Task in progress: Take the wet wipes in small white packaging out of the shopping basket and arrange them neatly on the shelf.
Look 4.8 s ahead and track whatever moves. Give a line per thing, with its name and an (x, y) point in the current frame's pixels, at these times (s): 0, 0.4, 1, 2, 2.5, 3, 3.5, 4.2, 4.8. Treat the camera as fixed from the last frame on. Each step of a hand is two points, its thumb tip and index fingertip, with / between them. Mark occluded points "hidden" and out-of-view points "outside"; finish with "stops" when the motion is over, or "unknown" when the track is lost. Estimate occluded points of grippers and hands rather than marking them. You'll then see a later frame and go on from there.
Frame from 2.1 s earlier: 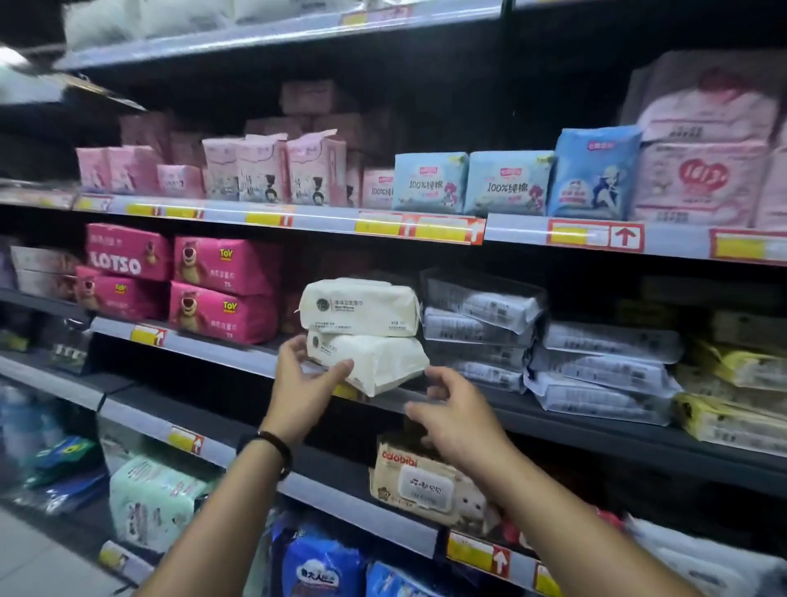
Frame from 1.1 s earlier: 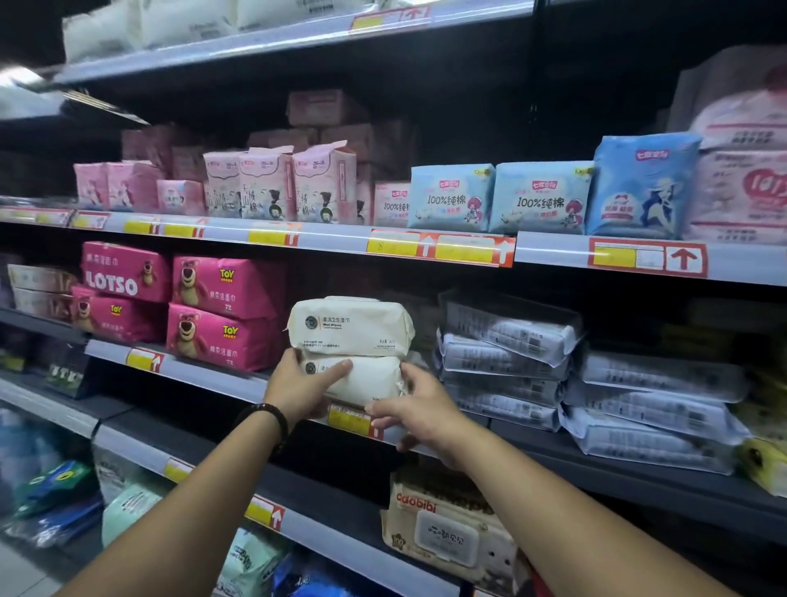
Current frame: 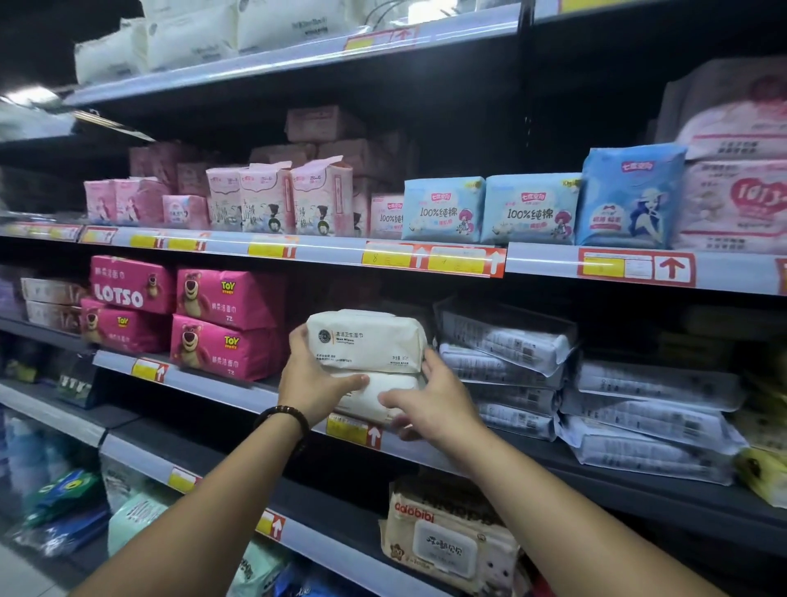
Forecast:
stack of three pale blue wipe packs: (652, 421) (652, 421) (652, 421) (652, 421) (652, 421) (652, 421) (652, 421) (647, 414) (634, 413)
left hand: (368, 383)/(320, 330) (378, 385)/(319, 312) (403, 343)/(377, 312) (519, 440)/(499, 361) (533, 429)/(505, 360) (510, 412)/(503, 336) (526, 403)/(530, 347) (527, 417)/(530, 348) (689, 517)/(625, 440)
right hand: (382, 403)/(395, 355) (366, 410)/(396, 346) (418, 429)/(423, 364) (526, 442)/(551, 376) (524, 355)/(564, 344) (573, 339)/(580, 343) (534, 405)/(540, 363) (625, 440)/(606, 401) (706, 477)/(712, 418)

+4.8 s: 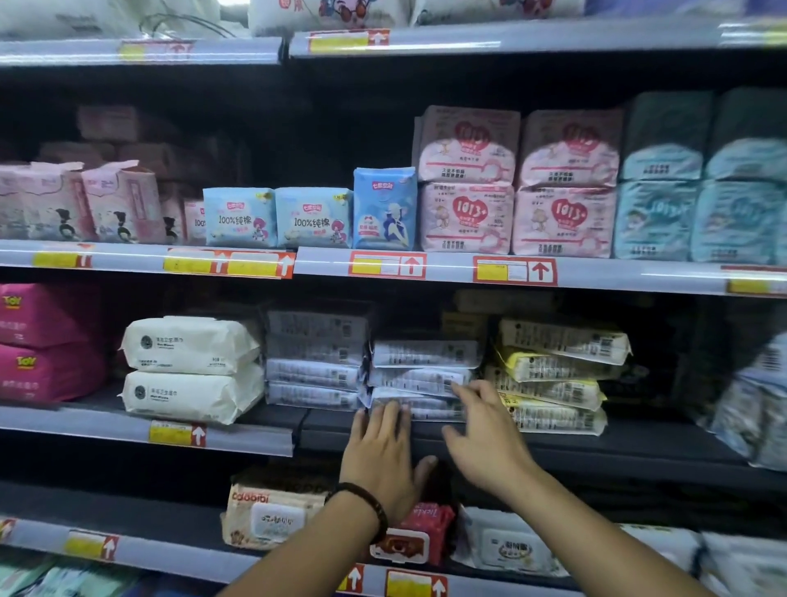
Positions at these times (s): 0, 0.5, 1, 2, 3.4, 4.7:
stack of yellow wipe packs: (553, 375) (553, 375) (553, 375) (553, 375) (542, 374) (536, 373)
left hand: (434, 450)/(405, 401) (436, 446)/(418, 389) (431, 447)/(425, 385) (426, 420)/(418, 361) (562, 475)/(539, 407) (557, 441)/(552, 375)
right hand: (442, 419)/(454, 375) (447, 431)/(466, 391) (429, 423)/(457, 385) (412, 401)/(442, 360) (574, 413)/(595, 385) (612, 347)/(615, 357)

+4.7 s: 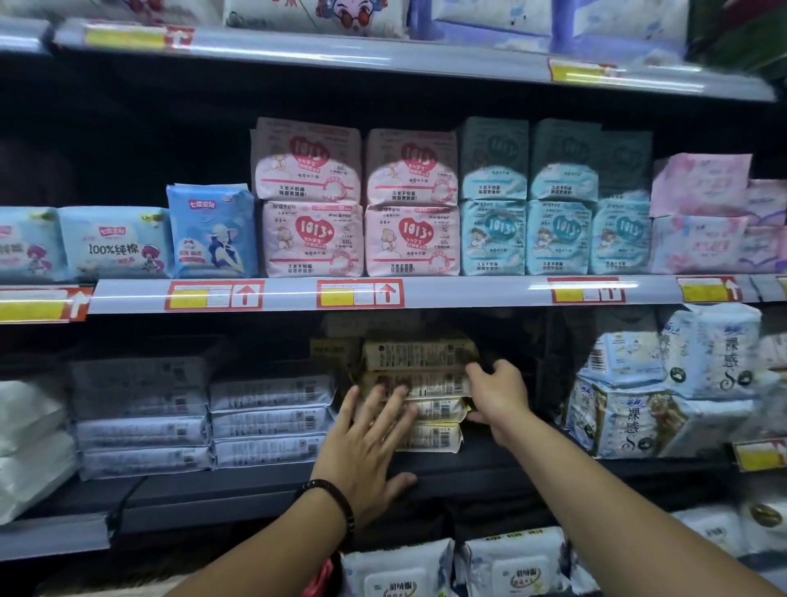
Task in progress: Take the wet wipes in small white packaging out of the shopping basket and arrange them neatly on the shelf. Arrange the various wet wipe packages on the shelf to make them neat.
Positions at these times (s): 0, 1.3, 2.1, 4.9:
stack of yellow wipe packs: (414, 393) (391, 393) (391, 393) hidden
left hand: (422, 469)/(415, 398) (397, 432)/(422, 380) (411, 428)/(409, 372) unknown
right hand: (471, 362)/(473, 371) (425, 381)/(416, 391) (432, 384)/(434, 388) unknown

